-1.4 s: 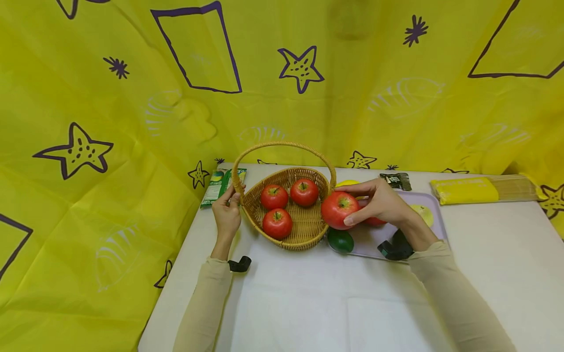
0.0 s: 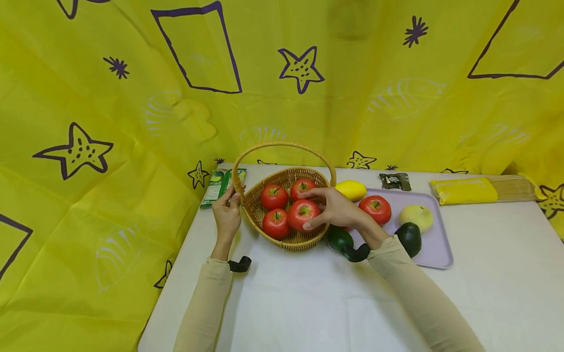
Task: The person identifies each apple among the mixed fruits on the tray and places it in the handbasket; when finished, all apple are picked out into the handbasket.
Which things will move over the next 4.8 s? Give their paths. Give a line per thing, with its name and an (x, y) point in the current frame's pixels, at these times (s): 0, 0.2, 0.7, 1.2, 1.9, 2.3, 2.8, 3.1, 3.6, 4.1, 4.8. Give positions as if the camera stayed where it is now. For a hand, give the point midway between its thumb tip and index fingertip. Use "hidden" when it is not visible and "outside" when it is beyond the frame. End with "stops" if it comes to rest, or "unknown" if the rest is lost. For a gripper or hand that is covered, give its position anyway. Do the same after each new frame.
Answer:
right hand: (306, 212) (305, 213) (305, 216) (307, 220) (303, 222) (310, 217) (349, 197) (365, 191) (371, 202) (374, 208) (376, 206)

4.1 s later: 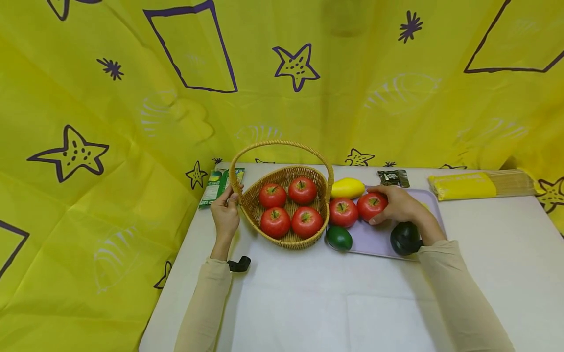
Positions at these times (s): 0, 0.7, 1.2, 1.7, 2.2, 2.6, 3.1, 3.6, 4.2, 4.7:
red apple: (373, 207) (375, 205) (367, 200) (350, 207) (327, 212) (306, 211) (285, 204) (270, 198) (260, 193) (256, 199)
right hand: (372, 205) (374, 203) (372, 195) (356, 200) (332, 206) (309, 206) (287, 200) (272, 194) (261, 188) (256, 196)

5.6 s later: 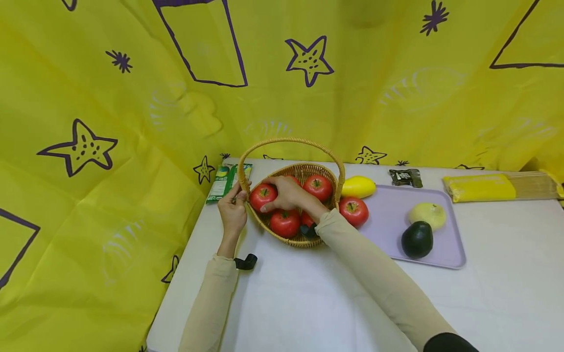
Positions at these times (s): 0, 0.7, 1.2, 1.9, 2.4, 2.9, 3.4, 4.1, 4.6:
red apple: (353, 211) (353, 211) (353, 211) (356, 213) (356, 213) (362, 214) (365, 210) (361, 210) (336, 215)
right hand: (266, 195) (308, 208) (351, 202) (357, 208) (357, 209) (363, 208) (368, 205) (363, 205) (340, 210)

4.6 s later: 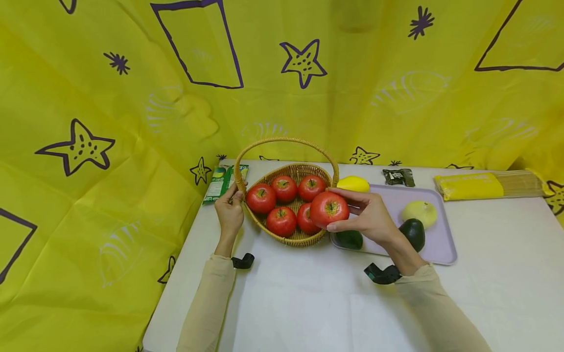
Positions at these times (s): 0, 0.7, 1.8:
red apple: (329, 210) (305, 204) (293, 192)
right hand: (334, 208) (305, 201) (293, 189)

